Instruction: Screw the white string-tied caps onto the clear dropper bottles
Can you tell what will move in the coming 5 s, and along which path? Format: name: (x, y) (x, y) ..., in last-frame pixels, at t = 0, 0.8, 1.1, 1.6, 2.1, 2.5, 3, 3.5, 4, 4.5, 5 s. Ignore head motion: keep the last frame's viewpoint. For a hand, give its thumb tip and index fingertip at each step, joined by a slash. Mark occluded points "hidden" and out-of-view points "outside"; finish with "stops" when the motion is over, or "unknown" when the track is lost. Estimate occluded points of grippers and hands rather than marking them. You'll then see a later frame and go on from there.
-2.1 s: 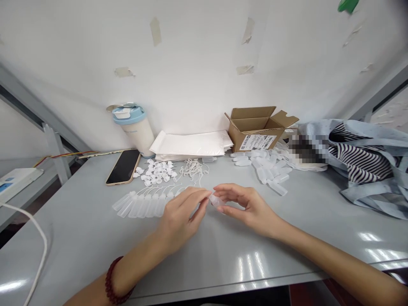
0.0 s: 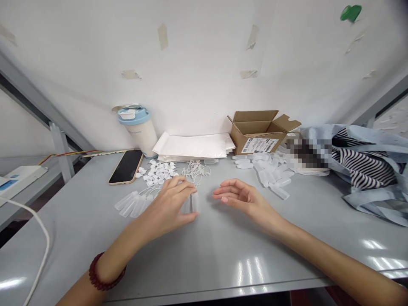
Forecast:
clear dropper bottle: hidden hidden hidden hidden hidden (240, 168) (245, 171) (235, 176) (216, 201) (219, 209) (221, 210)
white cap with string: hidden hidden hidden hidden hidden (177, 157) (171, 164) (180, 171) (209, 193) (219, 197) (221, 197)
left hand: (195, 210)/(199, 195) (193, 197)/(194, 190) (182, 180)/(185, 176) (178, 175)/(184, 173) (184, 179)/(189, 176) (181, 174)/(183, 156) (170, 167)/(173, 165) (182, 170)/(181, 163) (207, 196)/(215, 194) (212, 209)/(222, 200) (222, 219)/(223, 196)
right hand: (222, 198)/(222, 188) (227, 188)/(227, 181) (244, 174)/(239, 168) (246, 171)/(239, 165) (245, 169)/(237, 162) (243, 171)/(237, 167) (248, 173)/(244, 169) (237, 178)/(231, 171) (220, 208)/(215, 189) (219, 211)/(215, 198) (219, 206)/(219, 199)

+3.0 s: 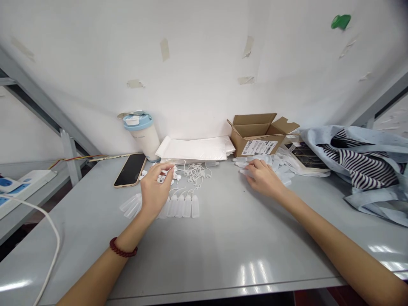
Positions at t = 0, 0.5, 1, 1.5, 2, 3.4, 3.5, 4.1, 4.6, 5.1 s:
clear dropper bottle: (245, 173) (235, 178) (216, 202) (219, 209) (221, 210) hidden hidden (204, 202) (202, 208) (203, 209)
white cap with string: (173, 167) (182, 173) (210, 194) (219, 198) (221, 198) (217, 195) (217, 193) (203, 190) (203, 193) (203, 195)
left hand: (172, 169)/(175, 167) (183, 173)/(182, 166) (207, 197)/(215, 195) (212, 210)/(221, 201) (222, 219)/(223, 197) (217, 215)/(223, 205) (220, 215)/(223, 203) (206, 208)/(208, 193) (202, 213)/(208, 201) (202, 216)/(209, 203)
right hand: (249, 175)/(245, 171) (237, 180)/(231, 173) (220, 208)/(215, 190) (219, 211)/(215, 199) (219, 207)/(219, 200) (216, 215)/(210, 205) (216, 213)/(210, 204) (220, 198)/(216, 193) (224, 191)/(223, 190) (227, 189)/(225, 187)

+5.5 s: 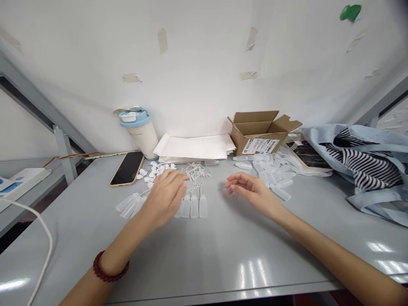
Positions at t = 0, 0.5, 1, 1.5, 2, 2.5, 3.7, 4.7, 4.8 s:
clear dropper bottle: hidden (239, 165) (240, 166) (234, 176) (219, 199) (217, 203) (224, 207) (210, 204) (210, 205)
white cap with string: hidden hidden hidden (181, 173) (203, 192) (213, 197) (220, 194) (209, 193) (209, 194)
left hand: (184, 184)/(191, 183) (181, 185)/(188, 183) (197, 192)/(196, 186) (180, 174)/(183, 171) (203, 193)/(206, 191) (213, 205)/(222, 195) (222, 216)/(225, 196) (208, 212)/(210, 193) (207, 214)/(210, 195)
right hand: (231, 185)/(228, 182) (243, 176)/(239, 168) (242, 176)/(238, 171) (239, 177)/(237, 181) (221, 206)/(219, 192) (219, 206)/(212, 193) (225, 198)/(218, 194) (219, 208)/(212, 197) (218, 212)/(212, 199)

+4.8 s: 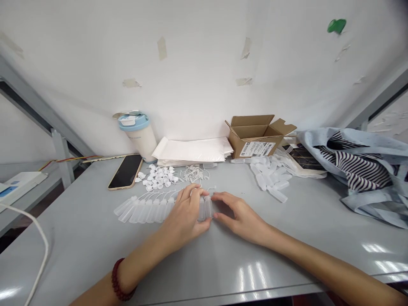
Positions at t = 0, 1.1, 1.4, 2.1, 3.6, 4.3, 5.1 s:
clear dropper bottle: hidden hidden hidden hidden (236, 169) (231, 177) (226, 181)
left hand: (206, 216)/(208, 197) (207, 217)/(210, 199) (207, 219)/(210, 200) (184, 187)/(187, 184) (185, 186)/(192, 187) (180, 182)/(190, 173) (178, 176)/(180, 168)
right hand: (216, 215)/(210, 202) (214, 219)/(206, 204) (213, 220)/(205, 204) (233, 180)/(226, 173) (243, 171)/(235, 168) (233, 179)/(228, 175) (228, 184)/(224, 181)

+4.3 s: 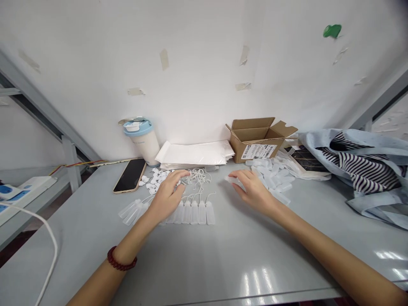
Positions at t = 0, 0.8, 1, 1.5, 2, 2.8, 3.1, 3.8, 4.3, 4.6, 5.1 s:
clear dropper bottle: (232, 179) (227, 184) (223, 191) (217, 210) (219, 211) (219, 213) (219, 211) (219, 216) stops
white cap with string: (183, 179) (178, 177) (185, 178) (212, 201) (216, 200) (220, 199) (220, 197) (218, 203) stops
left hand: (182, 185)/(192, 176) (180, 179)/(183, 171) (186, 179)/(190, 178) (207, 201)/(215, 203) (208, 205)/(217, 203) (222, 222)/(222, 202) (221, 219)/(222, 202) (221, 224)/(220, 207) (220, 222)/(220, 207) (220, 225)/(219, 208) (221, 226)/(219, 205)
right hand: (235, 182)/(229, 178) (230, 187)/(226, 183) (225, 194)/(221, 188) (217, 214)/(213, 200) (217, 209)/(217, 198) (220, 208)/(221, 201) (219, 211)/(221, 202) (221, 209)/(222, 214) (221, 208)/(218, 212) (221, 209)/(217, 212) (228, 190)/(226, 190)

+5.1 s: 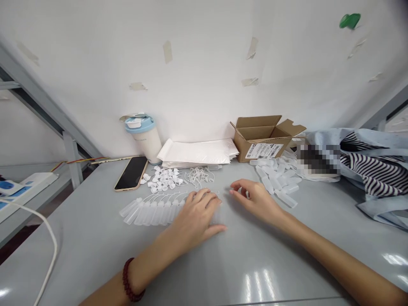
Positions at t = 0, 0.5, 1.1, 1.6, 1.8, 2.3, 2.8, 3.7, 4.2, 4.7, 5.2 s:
clear dropper bottle: hidden hidden (216, 167) (220, 172) (235, 178) (228, 205) (225, 213) (231, 217) stops
white cap with string: hidden hidden hidden (182, 178) (185, 177) (216, 202) (218, 210) (222, 215) (228, 207) (232, 202) (231, 201)
left hand: (225, 228)/(223, 206) (187, 184)/(191, 187) (180, 187)/(189, 191) (181, 179)/(187, 180) (184, 178)/(188, 179) (215, 202)/(215, 200) (222, 211)/(224, 214) (226, 217)/(222, 213) (225, 214)/(227, 220) (232, 227)/(238, 204) (233, 224)/(237, 200)
right hand: (232, 190)/(230, 191) (228, 174)/(222, 171) (222, 171)/(215, 172) (224, 176)/(221, 173) (235, 181)/(232, 178) (228, 209)/(220, 201) (227, 219)/(221, 204) (228, 223)/(222, 210) (228, 216)/(223, 211) (235, 204)/(221, 204) (234, 215)/(226, 214)

